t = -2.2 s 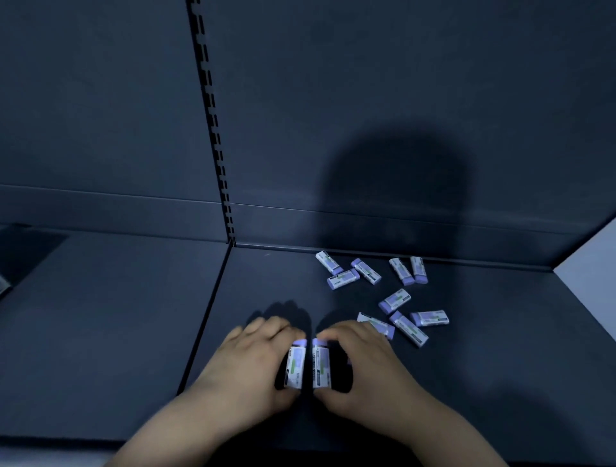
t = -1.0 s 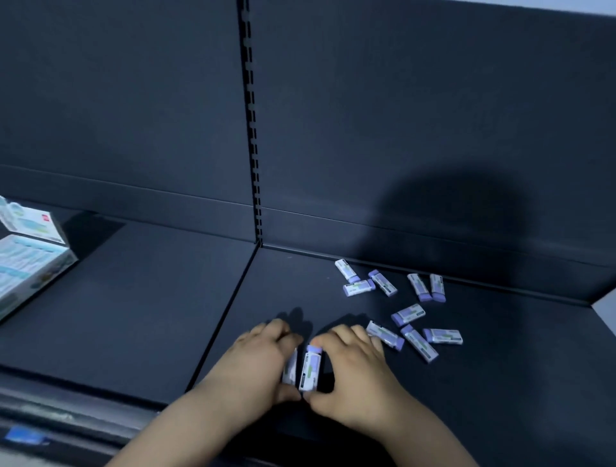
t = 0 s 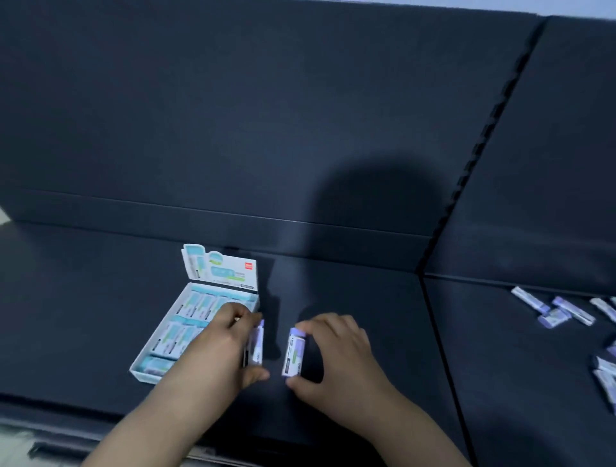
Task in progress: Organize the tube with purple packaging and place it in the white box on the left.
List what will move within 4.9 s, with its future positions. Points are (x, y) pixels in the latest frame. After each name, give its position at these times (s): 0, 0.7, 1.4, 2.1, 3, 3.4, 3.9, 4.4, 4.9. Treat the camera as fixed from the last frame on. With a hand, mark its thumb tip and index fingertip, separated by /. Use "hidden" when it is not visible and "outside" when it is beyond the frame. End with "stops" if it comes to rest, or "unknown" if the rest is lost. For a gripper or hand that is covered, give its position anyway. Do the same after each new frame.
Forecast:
purple and white tube: (257, 343) (186, 303) (187, 311) stops
purple and white tube: (295, 352) (201, 306) (202, 313) stops
purple and white tube: (608, 387) (608, 387) (608, 387) (608, 387) (608, 387) (608, 387) (611, 387) (579, 374) (578, 371)
purple and white tube: (606, 366) (606, 366) (606, 366) (606, 366) (606, 366) (608, 367) (611, 369) (604, 368) (595, 372)
left hand: (262, 393)/(261, 327) (170, 358)/(186, 304) (187, 319)/(207, 261) (380, 348)/(383, 297) (462, 365)/(457, 323) (585, 390)/(572, 339) outside/(611, 349) (587, 373)/(581, 339) (576, 370)/(588, 344)
right hand: (284, 373)/(285, 323) (179, 313)/(195, 273) (184, 326)/(202, 276) (372, 360)/(377, 308) (465, 382)/(467, 331) (601, 397)/(590, 342) outside/(614, 355) outside/(611, 365) outside/(605, 367)

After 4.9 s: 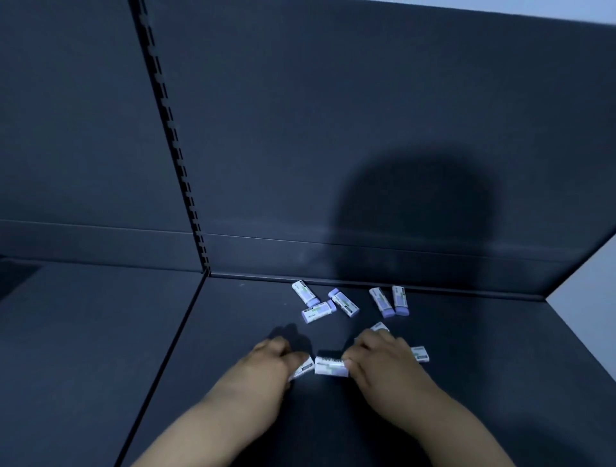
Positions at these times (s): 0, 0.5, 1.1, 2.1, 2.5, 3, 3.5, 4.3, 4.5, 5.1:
purple and white tube: (301, 369) (299, 369) (294, 376) (295, 371) (196, 372) (45, 390) outside outside outside outside
purple and white tube: (332, 367) (331, 384) (329, 382) (323, 377) (222, 375) (83, 396) outside outside outside outside
left hand: (294, 367)/(319, 338) (276, 361)/(313, 346) (280, 360)/(310, 350) (317, 387)/(303, 328) (192, 427)/(195, 354) (23, 449)/(39, 367) outside outside outside outside
right hand: (347, 355)/(340, 361) (334, 351)/(317, 346) (320, 379)/(317, 366) (314, 401)/(318, 349) (196, 404)/(220, 344) (34, 432)/(88, 360) outside outside outside outside

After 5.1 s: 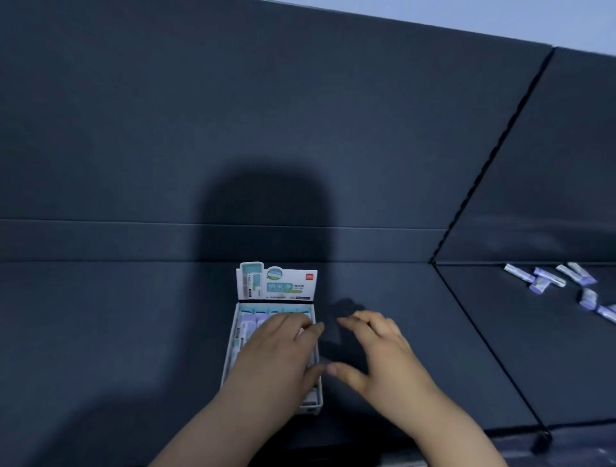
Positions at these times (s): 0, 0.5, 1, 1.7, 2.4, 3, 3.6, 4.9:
purple and white tube: (607, 314) (607, 314) (607, 314) (607, 314) (607, 314) (613, 321) (615, 326) (452, 375)
purple and white tube: outside outside outside outside outside outside outside (508, 367)
left hand: (323, 389)/(320, 338) (457, 414)/(430, 362) (529, 420)/(496, 367) (540, 403)/(520, 360) outside outside/(599, 290) outside/(601, 289) (473, 423)/(439, 360)
right hand: (321, 360)/(331, 305) (469, 373)/(463, 320) (545, 379)/(533, 329) (589, 351)/(585, 311) outside outside outside/(610, 299) (508, 401)/(489, 347)

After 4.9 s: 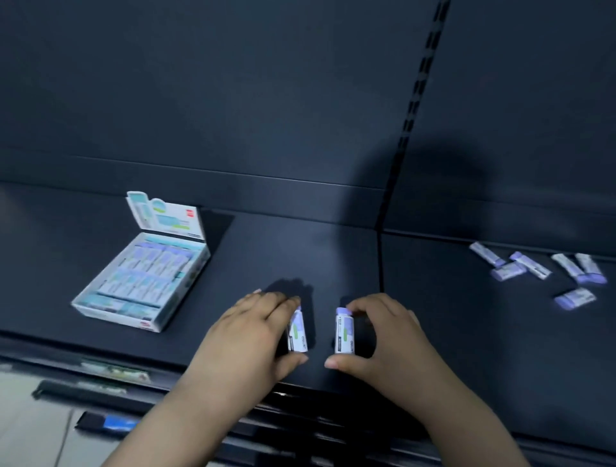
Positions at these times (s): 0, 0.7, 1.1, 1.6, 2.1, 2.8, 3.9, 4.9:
purple and white tube: (296, 329) (241, 302) (117, 271) (78, 281) (98, 283) (98, 283) hidden hidden
purple and white tube: (345, 330) (281, 296) (152, 277) (98, 283) (118, 286) (118, 286) hidden hidden
left hand: (300, 380)/(291, 313) (248, 339)/(236, 283) (124, 294)/(129, 255) (75, 294)/(119, 272) (100, 300)/(137, 277) (339, 316)/(339, 253) (476, 310)/(475, 260) (569, 290)/(552, 288)
right hand: (322, 362)/(337, 308) (258, 332)/(276, 281) (120, 300)/(158, 252) (52, 301)/(129, 250) (96, 293)/(163, 247) (337, 328)/(375, 268) (527, 322)/(552, 282) (585, 301)/(586, 311)

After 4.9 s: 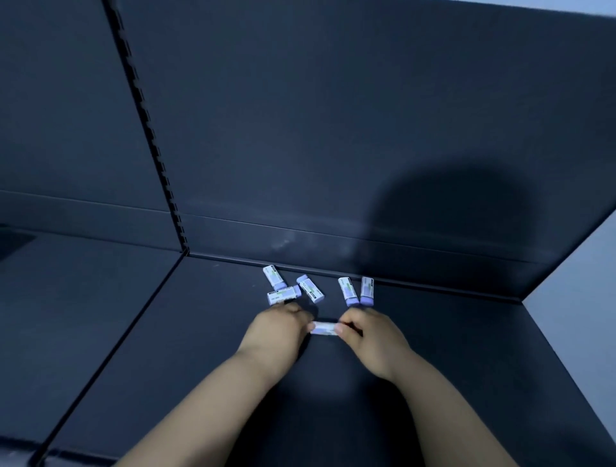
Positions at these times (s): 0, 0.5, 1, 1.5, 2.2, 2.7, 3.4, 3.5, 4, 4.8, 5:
purple and white tube: (325, 328) (328, 337) (320, 341) (320, 341) (314, 340) (271, 324) (89, 357) (81, 359) (8, 366) outside outside
purple and white tube: (284, 295) (284, 295) (286, 294) (281, 322) (258, 334) (233, 319) (78, 350) (67, 353) outside outside outside
left hand: (314, 313)/(315, 311) (314, 326)/(313, 315) (278, 294)/(281, 280) (290, 309)/(271, 317) (254, 349)/(278, 303) (226, 369)/(232, 305) (53, 390)/(82, 318) (39, 398)/(71, 323) outside outside outside
right hand: (333, 324)/(338, 334) (337, 328)/(342, 341) (333, 361)/(338, 339) (332, 356)/(322, 316) (314, 363)/(298, 309) (246, 347)/(263, 289) (42, 383)/(103, 318) (34, 387)/(94, 319) outside/(20, 328) outside outside

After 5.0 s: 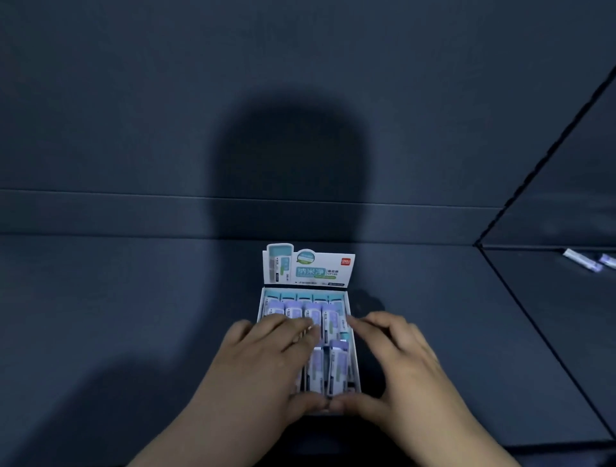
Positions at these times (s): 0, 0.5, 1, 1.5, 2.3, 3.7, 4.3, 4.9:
left hand: (328, 399)/(314, 343) (412, 394)/(380, 338) outside/(566, 335) outside outside outside outside outside
right hand: (329, 405)/(345, 318) (418, 406)/(418, 333) outside/(599, 350) outside outside outside outside outside

